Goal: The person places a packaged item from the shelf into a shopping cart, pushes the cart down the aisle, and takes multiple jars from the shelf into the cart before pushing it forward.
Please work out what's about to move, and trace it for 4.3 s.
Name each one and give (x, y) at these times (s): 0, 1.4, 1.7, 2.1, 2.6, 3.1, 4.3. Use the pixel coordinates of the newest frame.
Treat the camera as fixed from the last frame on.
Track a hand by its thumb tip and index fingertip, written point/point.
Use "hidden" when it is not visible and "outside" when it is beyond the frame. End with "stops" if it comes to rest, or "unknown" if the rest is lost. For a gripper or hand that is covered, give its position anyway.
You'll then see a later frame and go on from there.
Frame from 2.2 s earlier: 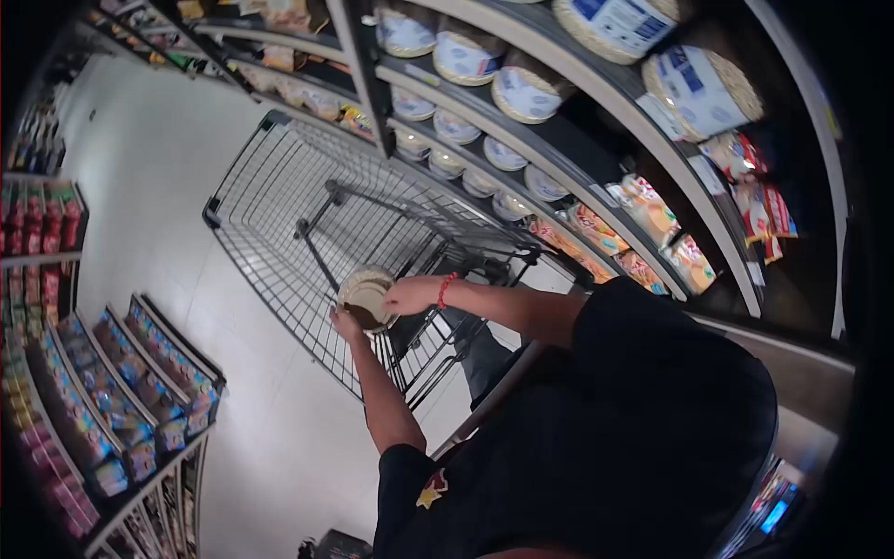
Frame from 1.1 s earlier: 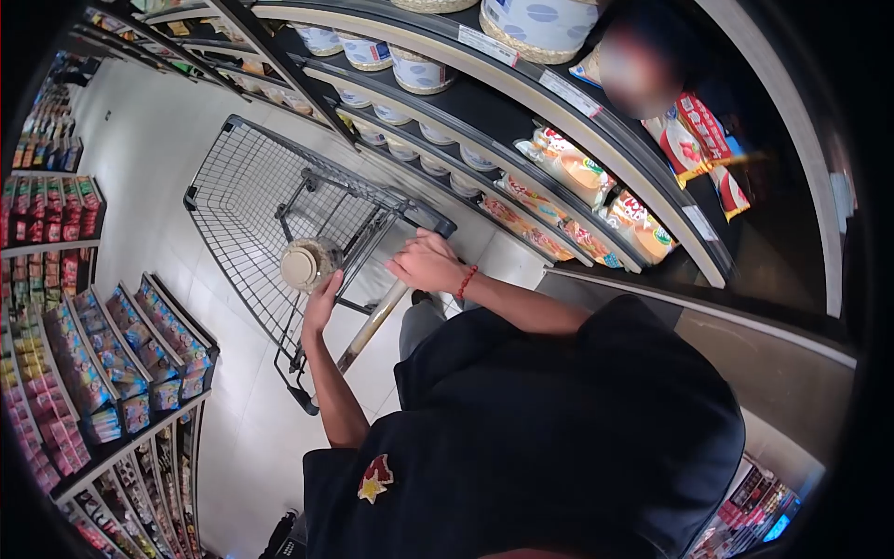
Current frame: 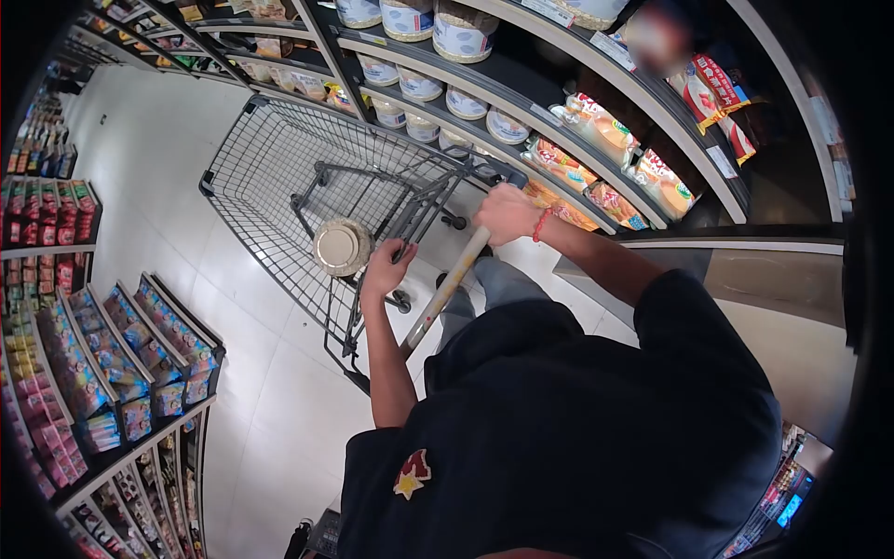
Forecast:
gray wire shopping cart: (342, 212) (355, 231) (351, 222) (350, 213) stops
left hand: (415, 248)/(406, 255) (439, 280)/(429, 273) (438, 275)/(426, 268) (433, 272)/(424, 266) (423, 277)/(418, 261) (416, 276)/(417, 260) (411, 264)/(414, 248)
right hand: (498, 236)/(493, 224) (516, 268)/(516, 260) (513, 266)/(513, 258) (511, 262)/(509, 253) (509, 262)/(506, 252) (507, 259)/(504, 249) (505, 266)/(494, 252)

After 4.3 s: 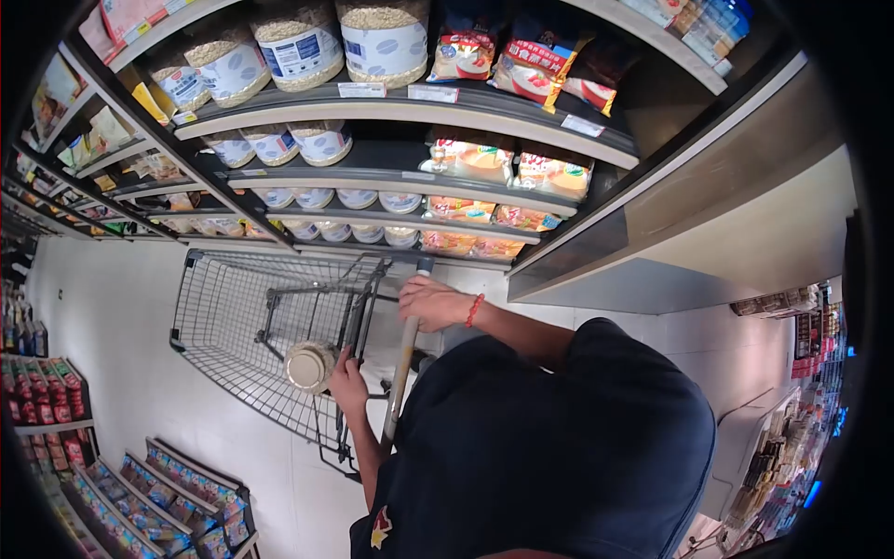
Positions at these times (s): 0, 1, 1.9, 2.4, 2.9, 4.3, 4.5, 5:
red and blue oatmeal bag: (536, 63) (528, 72) (389, 176) (307, 269) (326, 301) (302, 300) stops
left hand: (349, 360)/(348, 346) (356, 348)/(359, 343) (352, 349)/(350, 346) (429, 368)/(423, 346) (383, 366)/(397, 346) (361, 369)/(379, 355) (327, 374)/(332, 365) (339, 388)/(336, 386)
right hand: (423, 329)/(408, 322) (545, 61)/(556, 66) (411, 148)/(401, 141) (289, 271)/(299, 256) (308, 303)/(312, 289) (356, 327)/(356, 320) stops

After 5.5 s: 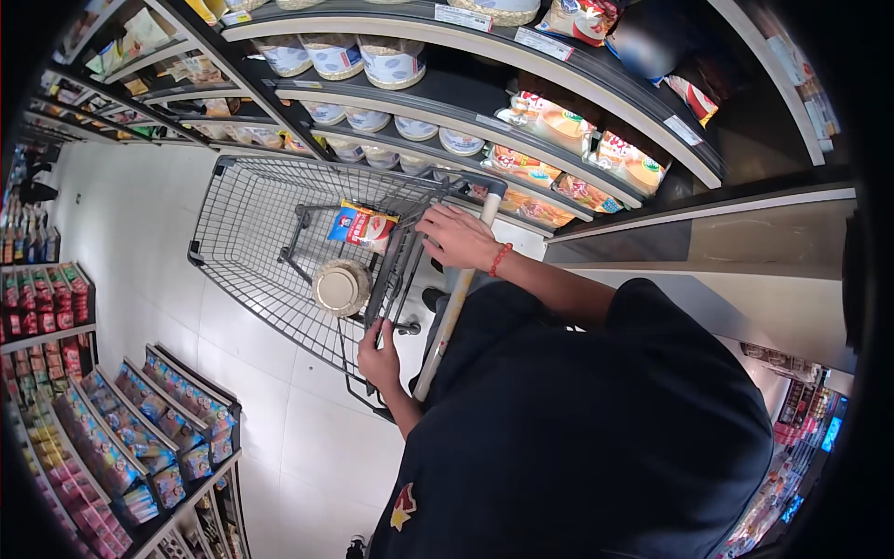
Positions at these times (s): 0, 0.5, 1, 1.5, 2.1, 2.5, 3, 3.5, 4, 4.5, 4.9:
left hand: (387, 321)/(378, 321) (383, 315)/(376, 317) (376, 307)/(370, 311) stops
right hand: (429, 243)/(423, 232) (422, 234)/(422, 226) (416, 225)/(420, 222) (416, 224)/(420, 223) (416, 227)/(421, 228) stops

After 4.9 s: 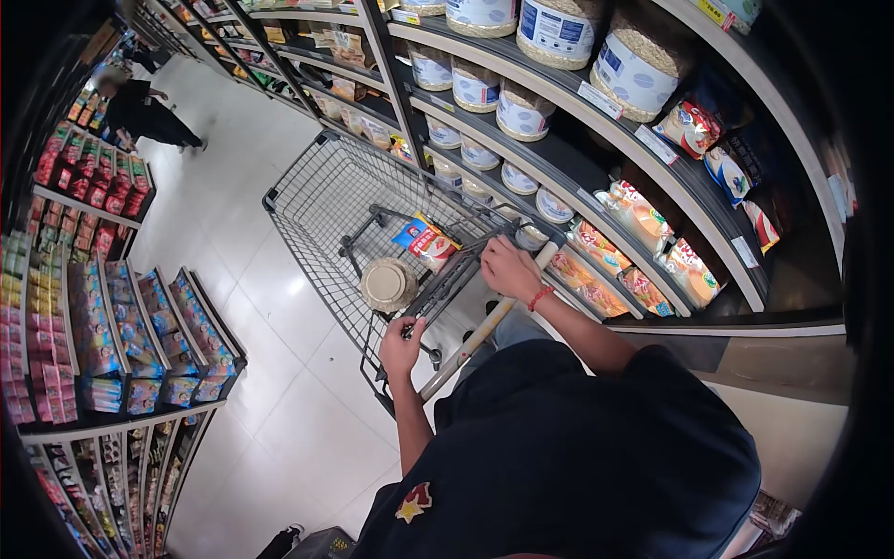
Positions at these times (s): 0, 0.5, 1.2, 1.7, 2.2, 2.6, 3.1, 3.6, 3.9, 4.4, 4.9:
left hand: (424, 319)/(413, 321) (424, 320)/(413, 322) (418, 310)/(407, 315) (410, 302)/(400, 308) (408, 300)/(399, 307) (409, 302)/(399, 308) stops
right hand: (486, 265)/(490, 266) (485, 264)/(488, 263) (476, 259)/(479, 256) (467, 250)/(471, 249) (465, 246)/(468, 246) (465, 248)/(469, 248) (465, 252)/(466, 247) (465, 254)/(464, 244) (464, 254)/(461, 240) (463, 265)/(449, 240) (462, 266)/(446, 240)

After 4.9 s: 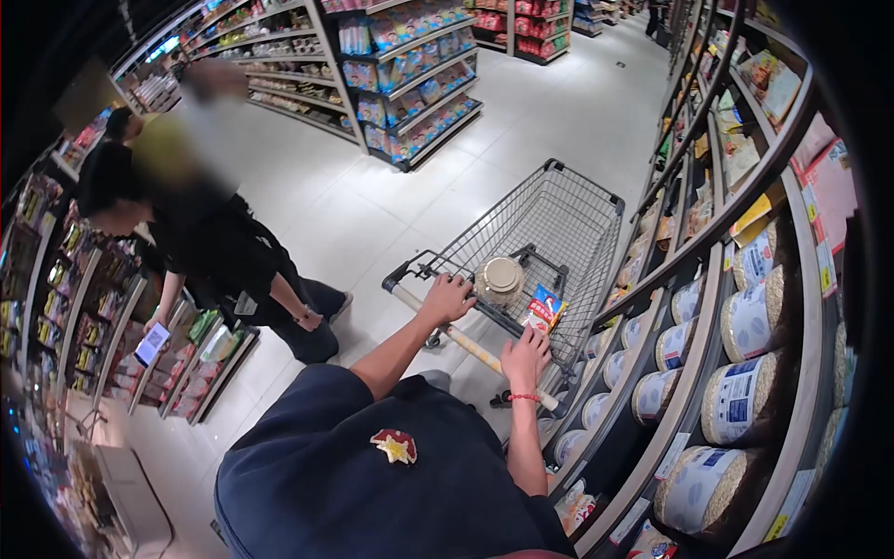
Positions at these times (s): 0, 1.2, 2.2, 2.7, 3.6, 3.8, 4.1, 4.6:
clear oat jar with beige lid: (500, 281) (500, 281) (500, 281) (500, 281) (500, 281) (506, 247) (509, 243) (518, 228)
red and blue oatmeal bag: (542, 310) (542, 310) (542, 310) (542, 310) (542, 310) (544, 278) (546, 271) (556, 255)
gray wire shopping cart: (534, 266) (534, 266) (534, 266) (534, 266) (542, 228) (548, 226) (550, 223) (558, 211)
left hand: (475, 303)/(469, 288) (462, 301)/(463, 276) (465, 295)/(469, 277) (471, 285)/(474, 271) (480, 277)/(486, 258) (483, 276)/(486, 261) (491, 270)/(491, 257) (513, 249)/(502, 239)

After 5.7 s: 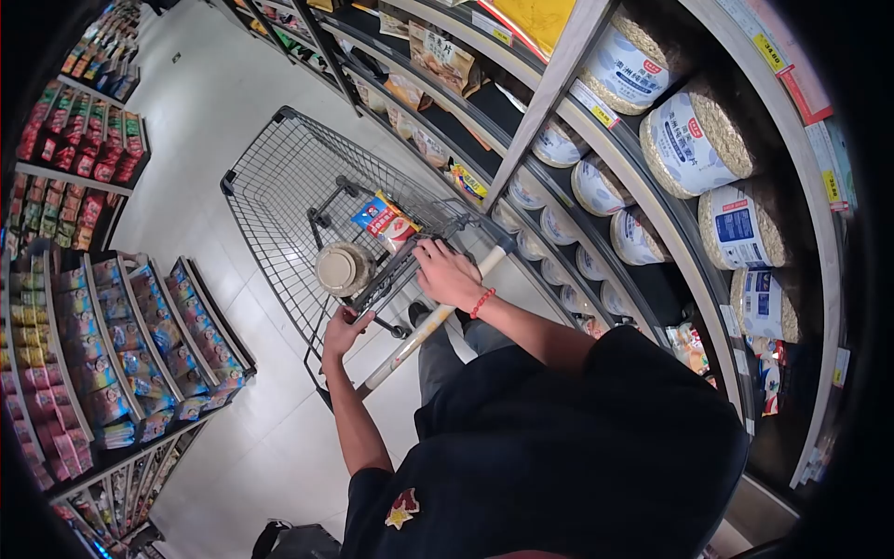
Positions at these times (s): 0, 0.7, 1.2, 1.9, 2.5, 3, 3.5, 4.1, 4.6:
clear oat jar with beige lid: (344, 268) (317, 247) (307, 239) (301, 244) stops
red and blue oatmeal bag: (386, 224) (355, 211) (340, 209) (329, 212) stops
gray wire shopping cart: (344, 218) (316, 203) (307, 196) stops
left hand: (372, 313)/(356, 317) (341, 279)/(325, 288) (331, 267)/(315, 280) (335, 269)/(319, 278) (335, 269)/(320, 277) (338, 273)/(320, 280) stops
right hand: (423, 274)/(419, 254) (390, 239)/(385, 223) (378, 227)/(374, 214) (379, 226)/(376, 213) (381, 225)/(378, 212) (384, 228)/(382, 215) stops

